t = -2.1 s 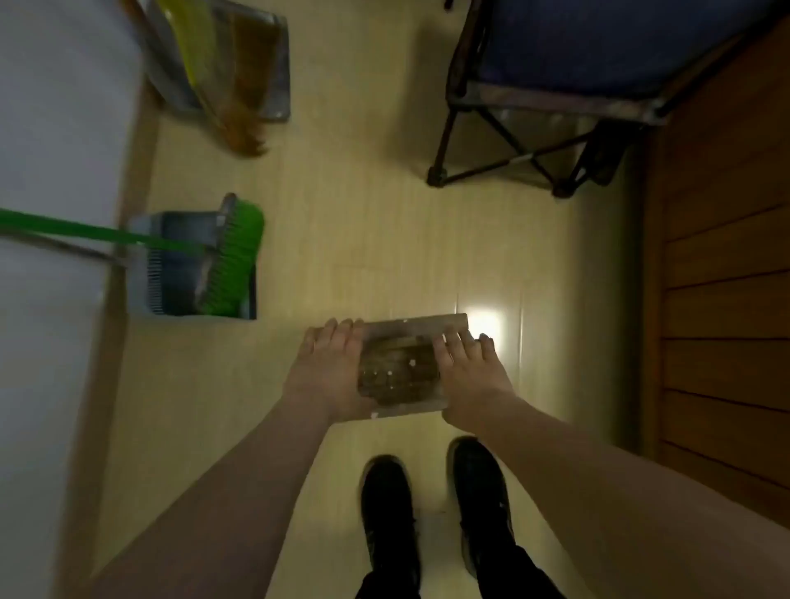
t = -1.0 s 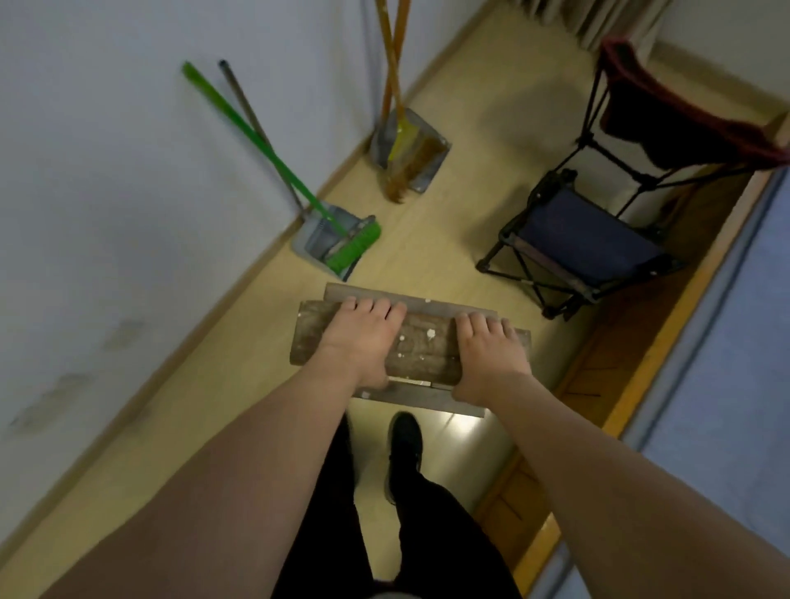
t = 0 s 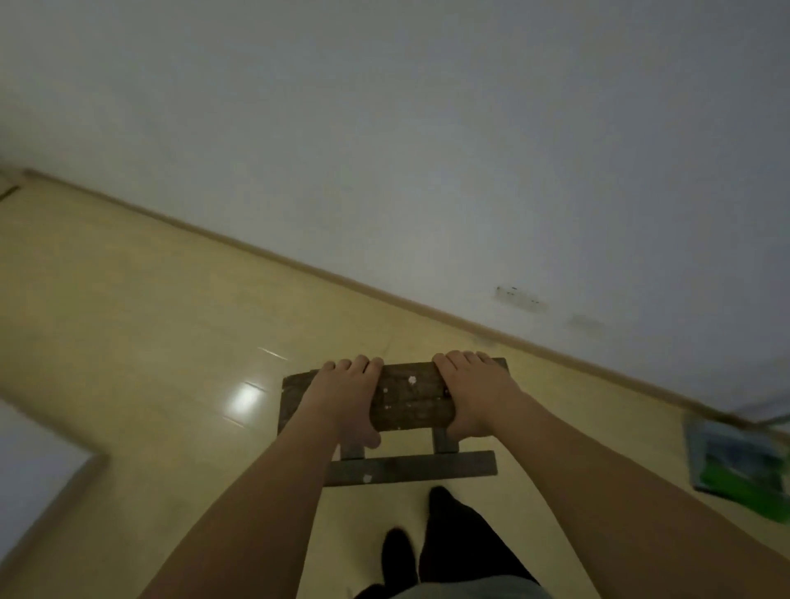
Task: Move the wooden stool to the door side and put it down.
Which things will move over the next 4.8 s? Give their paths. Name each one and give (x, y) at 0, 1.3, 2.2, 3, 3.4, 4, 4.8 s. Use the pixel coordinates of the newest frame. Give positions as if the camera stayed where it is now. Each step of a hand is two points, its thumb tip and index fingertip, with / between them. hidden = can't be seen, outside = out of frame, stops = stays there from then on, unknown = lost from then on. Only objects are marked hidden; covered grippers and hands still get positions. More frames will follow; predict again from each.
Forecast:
small wooden stool: (407, 399) (68, 209) outside outside outside outside outside
left hand: (384, 433)/(386, 354) (55, 228)/(46, 200) outside outside outside outside outside
right hand: (442, 429)/(431, 355) (93, 205)/(74, 182) outside outside outside outside outside

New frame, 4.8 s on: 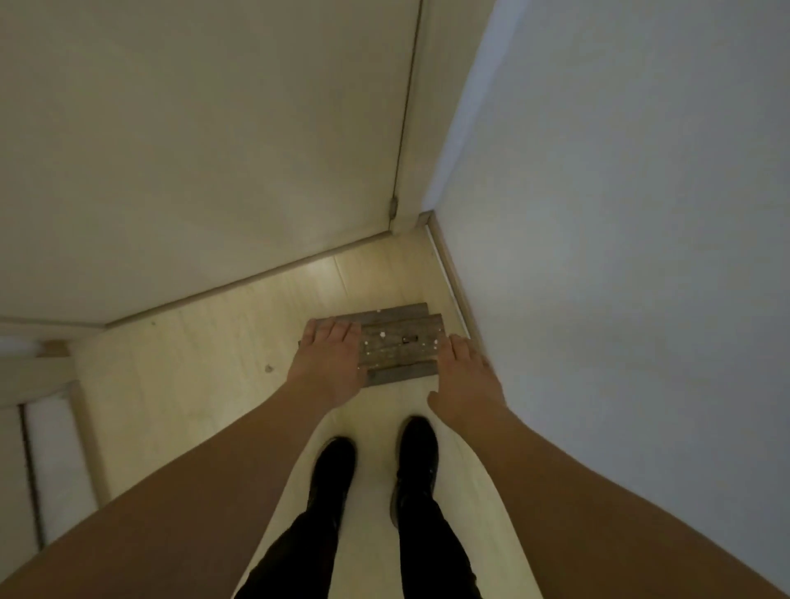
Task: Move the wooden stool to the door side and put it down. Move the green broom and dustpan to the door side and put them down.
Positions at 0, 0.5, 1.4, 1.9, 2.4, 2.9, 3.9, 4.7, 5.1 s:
left hand: (371, 366)/(357, 315) outside unknown
right hand: (432, 385)/(441, 326) outside unknown

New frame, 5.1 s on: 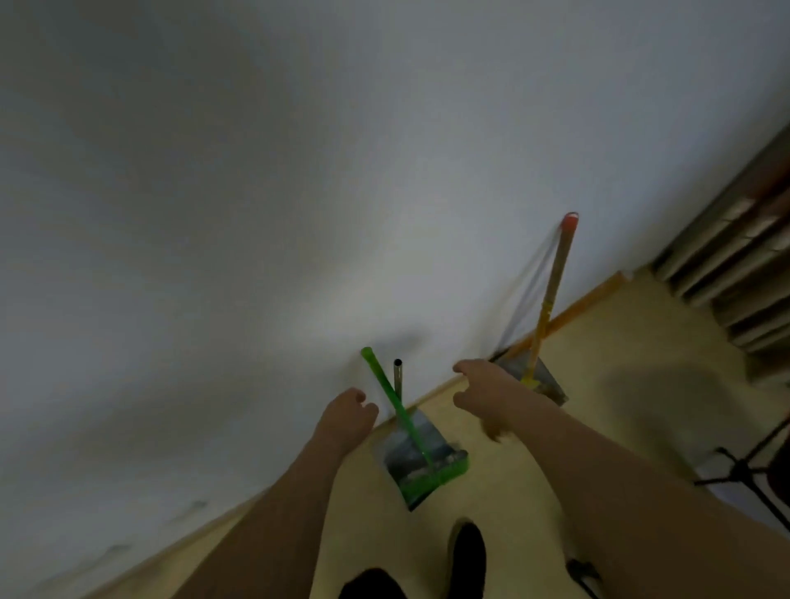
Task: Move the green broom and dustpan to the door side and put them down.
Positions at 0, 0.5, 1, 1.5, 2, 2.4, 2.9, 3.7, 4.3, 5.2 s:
green broom: (407, 422) (412, 434) (395, 449) (310, 536) outside outside outside hidden hidden hidden
blue-gray plastic dustpan: (407, 453) (425, 451) (411, 462) (341, 513) outside outside outside outside hidden hidden
left hand: (371, 405)/(361, 398) (383, 375)/(380, 374) (364, 420)/(368, 423) outside/(231, 590) outside unknown
right hand: (454, 393)/(451, 361) (397, 370)/(391, 356) (397, 398)/(397, 396) (252, 527)/(266, 510) outside unknown

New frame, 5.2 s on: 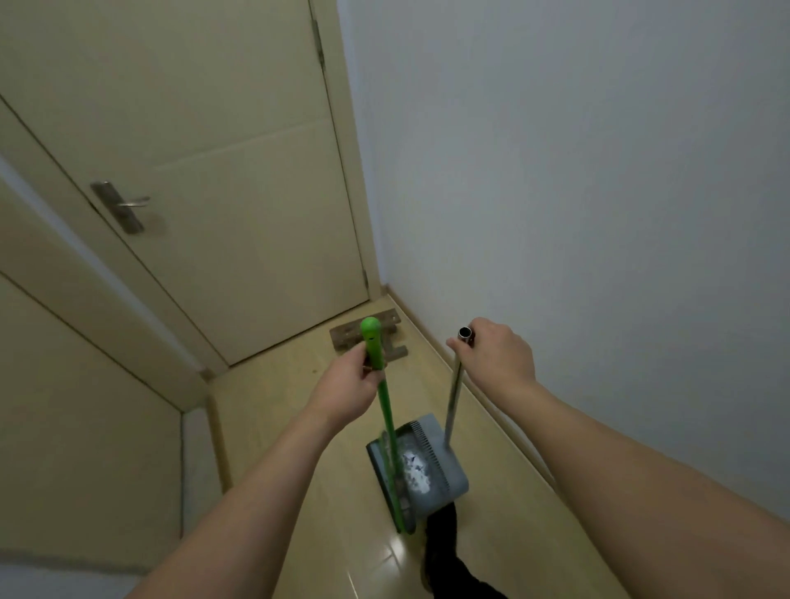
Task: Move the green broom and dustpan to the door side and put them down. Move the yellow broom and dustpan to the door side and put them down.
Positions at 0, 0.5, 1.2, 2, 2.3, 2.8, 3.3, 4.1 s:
green broom: (390, 432) (375, 313) (390, 308) (417, 299) (421, 299) (421, 299) hidden hidden
blue-gray plastic dustpan: (422, 467) (406, 373) (414, 349) (426, 351) (426, 351) (426, 351) hidden hidden
left hand: (385, 368)/(389, 359) (369, 260)/(370, 259) (383, 270)/(387, 272) (431, 256)/(432, 257) (424, 262)/(422, 262) (515, 324)/(519, 324) outside unknown
right hand: (451, 336)/(470, 342) (411, 242)/(423, 249) (411, 254)/(418, 259) (438, 258)/(450, 261) (449, 259)/(464, 260) (523, 343)/(545, 347) outside unknown

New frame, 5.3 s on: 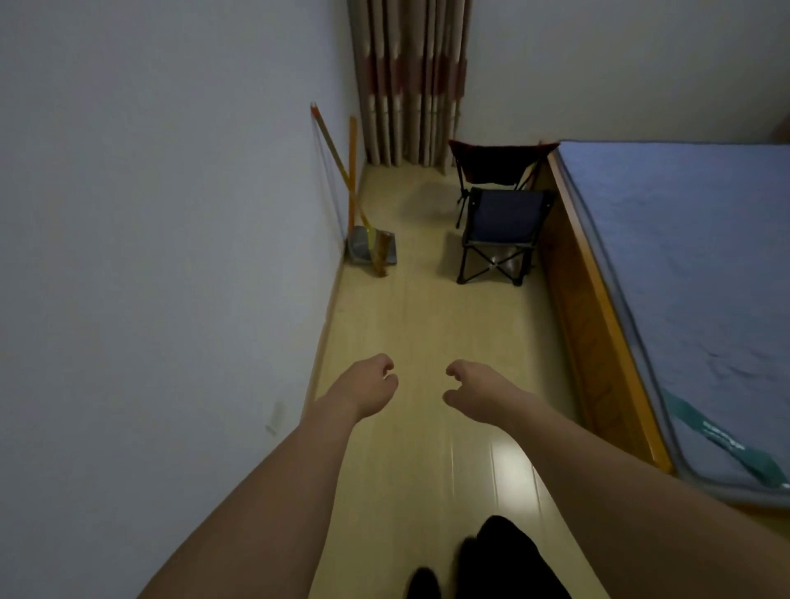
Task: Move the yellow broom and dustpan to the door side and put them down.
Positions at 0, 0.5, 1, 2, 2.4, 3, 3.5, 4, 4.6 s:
yellow broom with red tip: (358, 207) (358, 207) (358, 207) (358, 207) (359, 219) (363, 216) (374, 244) (388, 307) (389, 479)
metal dustpan with orange handle: (365, 245) (365, 245) (365, 245) (365, 245) (355, 121) (366, 120) (382, 138) (414, 190) (407, 295)
left hand: (394, 373)/(390, 364) (394, 201)/(390, 203) (375, 136)/(379, 138) (342, 114)/(343, 118) (331, 135)/(330, 143) (350, 130)/(351, 133) (367, 152)/(370, 152) (393, 198)/(391, 204) (389, 340)/(381, 357)
right hand: (445, 392)/(449, 367) (437, 202)/(436, 197) (410, 127)/(410, 128) (351, 98)/(346, 101) (344, 115)/(341, 118) (350, 116)/(349, 120) (358, 137)/(358, 141) (370, 191)/(367, 197) (341, 330)/(334, 333)

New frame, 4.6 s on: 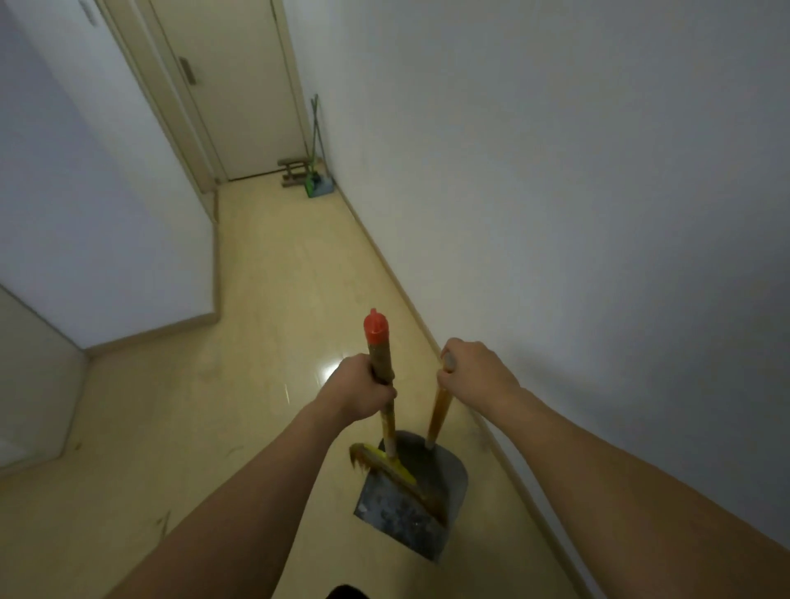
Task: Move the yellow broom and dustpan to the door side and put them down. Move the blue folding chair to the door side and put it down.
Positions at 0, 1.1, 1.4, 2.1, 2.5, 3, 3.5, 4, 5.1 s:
yellow broom with red tip: (389, 426) (284, 197) (274, 165) (264, 123) (268, 108) (269, 98) (286, 100) (289, 104) (301, 88)
metal dustpan with orange handle: (417, 494) (308, 254) (296, 211) (281, 159) (283, 138) (285, 122) (297, 120) (296, 113) (289, 94)
left hand: (394, 391)/(393, 376) (277, 155)/(279, 150) (267, 126)/(269, 121) (260, 97)/(261, 93) (265, 87)/(266, 84) (270, 84)/(271, 81) (285, 91)/(288, 90) (292, 100)/(293, 98) (310, 88)/(313, 92)
right hand: (437, 369)/(441, 364) (295, 141)/(299, 141) (286, 114)/(290, 115) (279, 88)/(282, 89) (283, 82)/(286, 83) (288, 81)/(292, 84) (300, 93)/(303, 95) (295, 95)/(298, 99) (302, 91)/(313, 94)

